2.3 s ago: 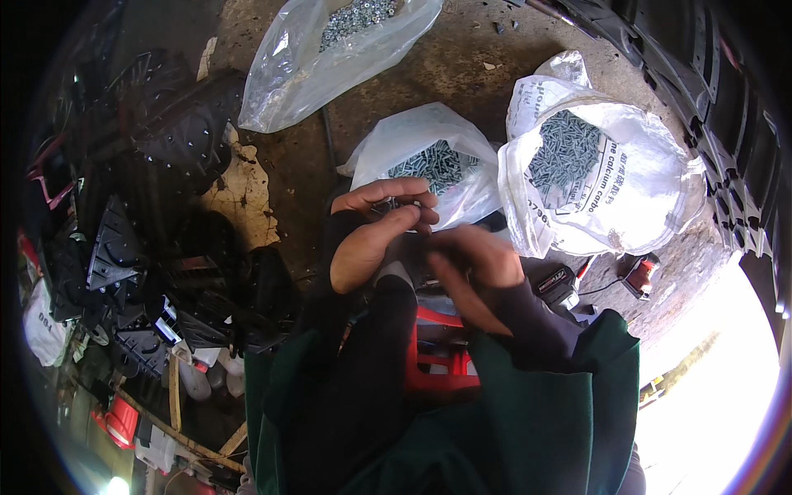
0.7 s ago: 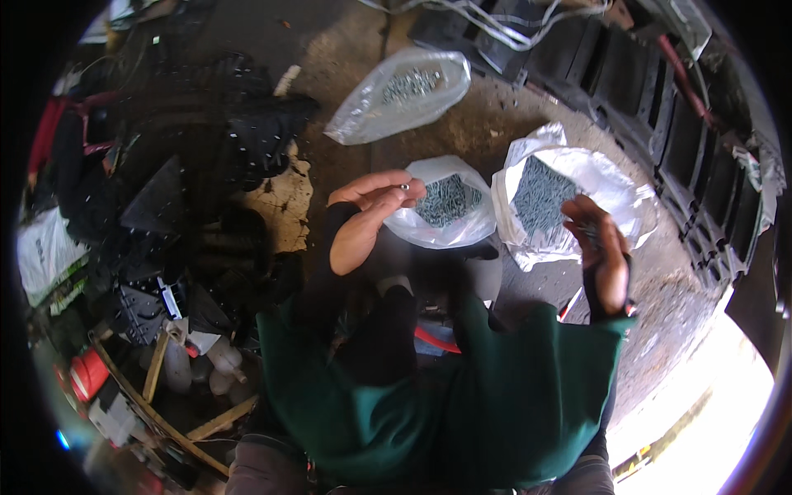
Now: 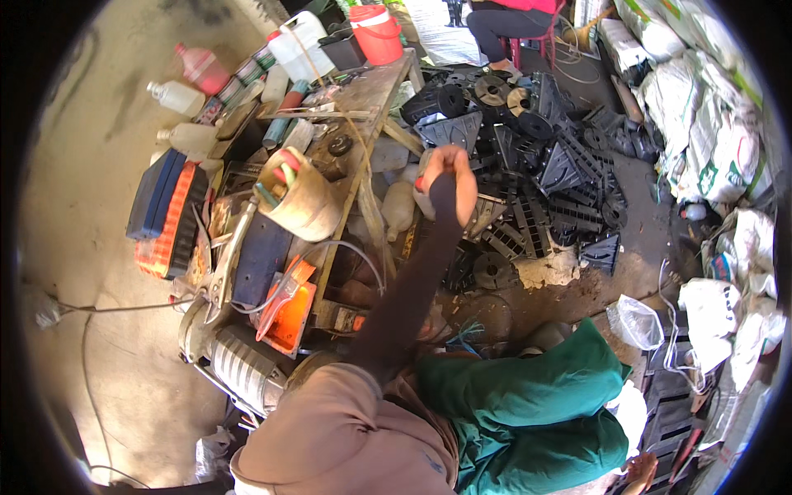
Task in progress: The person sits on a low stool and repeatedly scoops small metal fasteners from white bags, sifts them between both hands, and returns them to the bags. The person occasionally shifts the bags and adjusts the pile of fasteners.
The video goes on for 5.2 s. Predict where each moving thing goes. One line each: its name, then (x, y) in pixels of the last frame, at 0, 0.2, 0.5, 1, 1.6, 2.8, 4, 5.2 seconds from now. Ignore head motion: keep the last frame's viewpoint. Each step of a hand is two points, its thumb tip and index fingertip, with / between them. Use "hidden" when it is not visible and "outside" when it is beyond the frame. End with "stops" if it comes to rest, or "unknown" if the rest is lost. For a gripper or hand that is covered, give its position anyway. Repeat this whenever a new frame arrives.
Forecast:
left hand: (460, 164)/(459, 163) (388, 118)/(395, 122) (376, 116)/(370, 114) (604, 353)/(606, 357) (575, 351)/(577, 341) (598, 356)/(599, 369) (599, 357)/(600, 368) (605, 351)/(599, 366)
right hand: (640, 472)/(646, 457) (638, 471)/(648, 458) (631, 469)/(626, 464) (620, 413)/(612, 401) (565, 361)/(570, 355) (610, 382)/(596, 370) (623, 374)/(599, 365) (603, 369)/(594, 360)

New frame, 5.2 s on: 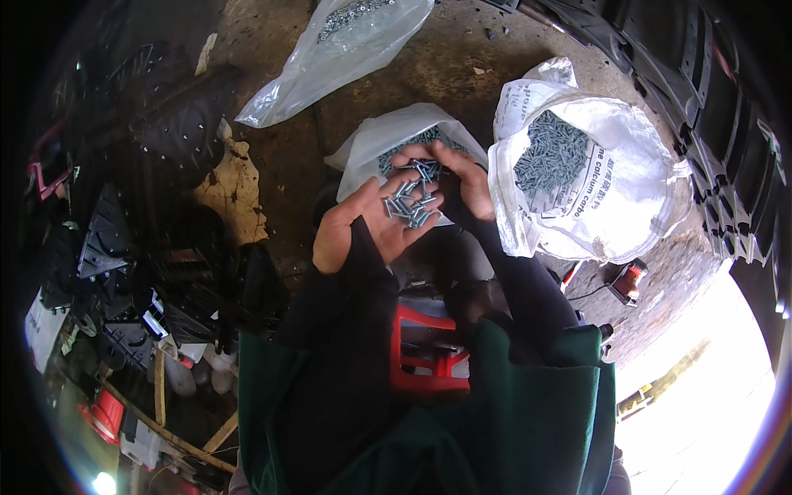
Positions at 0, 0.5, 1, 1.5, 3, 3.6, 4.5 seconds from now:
small white plastic bag of screws: (411, 148) (411, 148) (411, 148) (411, 148) (411, 148) (406, 162) (412, 172)
handful of silver screws: (412, 198) (420, 186) (455, 275) hidden hidden hidden hidden
left hand: (372, 176)/(415, 173) (360, 176)/(413, 178) (354, 196)/(375, 178) (402, 218)/(409, 208) (387, 201)/(365, 178) (354, 193)/(343, 181) (371, 181)/(358, 159)
right hand: (435, 144)/(404, 157) (424, 161)/(398, 169) (455, 246)/(433, 271) (588, 233)/(604, 196) (478, 184)/(495, 158) (492, 172)/(515, 148) (425, 170)/(416, 153)

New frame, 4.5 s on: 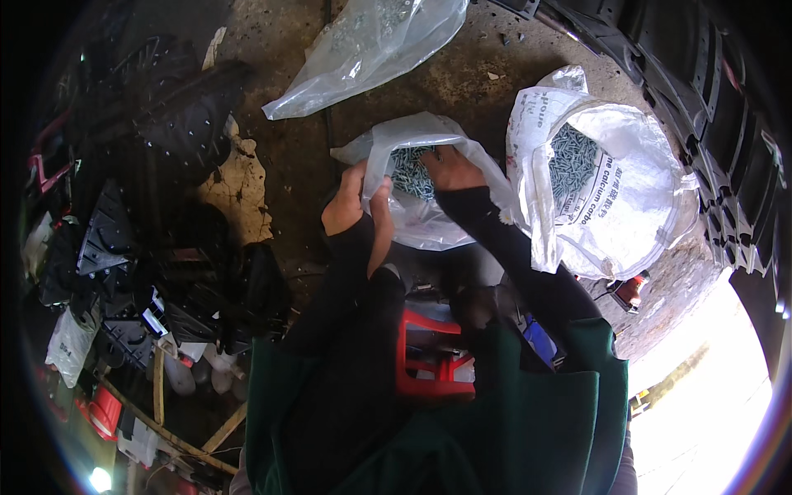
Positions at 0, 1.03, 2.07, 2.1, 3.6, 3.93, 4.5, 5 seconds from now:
left hand: (384, 185)/(371, 162) (400, 183)/(430, 174) (365, 173)/(425, 177) (364, 173)/(425, 176) (554, 153)/(568, 178) (399, 171)/(416, 167) (396, 173)/(408, 159) (407, 174)/(435, 166)
right hand: (436, 175)/(427, 157) (505, 184)/(449, 186) (528, 166)/(449, 191) (528, 166)/(448, 190) (661, 255)/(628, 226) (424, 229)/(424, 203) (419, 186)/(417, 174) (459, 190)/(432, 179)

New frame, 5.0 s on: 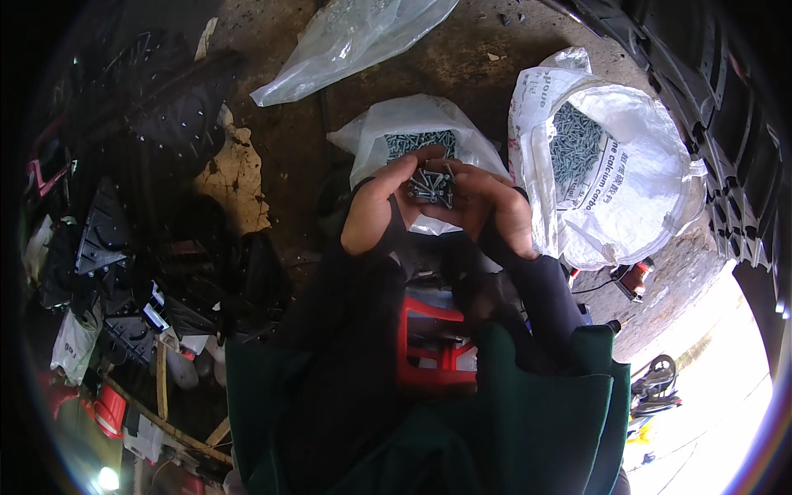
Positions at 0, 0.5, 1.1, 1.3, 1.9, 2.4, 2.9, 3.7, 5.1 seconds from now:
clear plastic bag of nuts: (356, 40) (356, 40) (356, 40) (356, 40) (356, 40) (356, 40) (356, 40) (364, 21) (385, 41)
handful of silver screws: (431, 186) (438, 185) (436, 184) (435, 184) (583, 257) (613, 236) hidden hidden hidden
left hand: (405, 157)/(434, 149) (406, 156)/(439, 151) (405, 155)/(440, 152) (402, 154)/(441, 154) (592, 211)/(615, 244) (626, 196)/(635, 208) (617, 128)/(588, 144) (390, 112)/(383, 88) (398, 161)/(410, 123)
right hand: (459, 172)/(431, 161) (483, 175)/(440, 167) (446, 209)/(435, 173) (446, 207)/(438, 175) (589, 333)/(602, 268) (645, 275)/(686, 233) (633, 282)/(658, 246) (439, 35)/(420, 9) (439, 164)/(431, 140)

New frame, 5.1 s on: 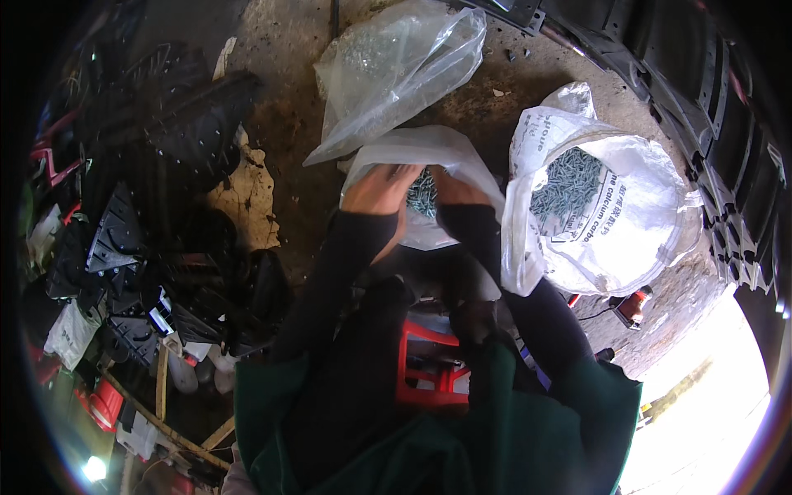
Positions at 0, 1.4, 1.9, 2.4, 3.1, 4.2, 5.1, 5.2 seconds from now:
handful of silver screws: hidden (438, 221) (436, 219) (423, 226) (427, 205) (421, 215) (430, 233) (427, 239)
left hand: (403, 195)/(416, 160) (411, 186)/(445, 184) (404, 182)/(439, 180) (407, 181)/(440, 179) (417, 184)/(454, 183) (392, 210)/(425, 191) (410, 233)/(434, 198) (405, 237)/(431, 199)
right hand: (443, 195)/(437, 171) (463, 207)/(438, 189) (502, 193)/(440, 188) (468, 229)/(429, 220) (435, 288)/(427, 254) (451, 164)/(411, 169) (430, 191)/(401, 198) (428, 199)/(401, 203)

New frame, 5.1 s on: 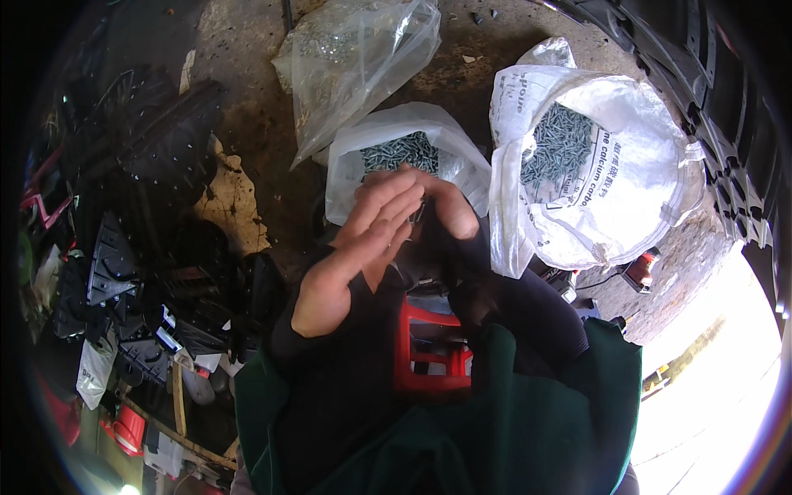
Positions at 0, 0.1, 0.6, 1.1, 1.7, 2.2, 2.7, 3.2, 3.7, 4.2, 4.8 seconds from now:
left hand: (376, 220)/(407, 178) (368, 227)/(402, 179) (410, 199)/(413, 171) (427, 184)/(431, 167) (391, 184)/(412, 165) (376, 198)/(406, 174) (368, 201)/(398, 177) (344, 199)/(388, 172) (365, 188)/(400, 149) (419, 211)/(424, 197) (350, 205)/(349, 198)
right hand: (409, 171)/(379, 182) (406, 179)/(379, 188) (668, 279)/(614, 295) (520, 368)/(502, 327) (434, 159)/(413, 154) (428, 152)/(391, 157) (428, 155)/(389, 162) (425, 155)/(396, 160) (430, 156)/(405, 160) (425, 160)/(386, 159) (432, 160)/(400, 159)

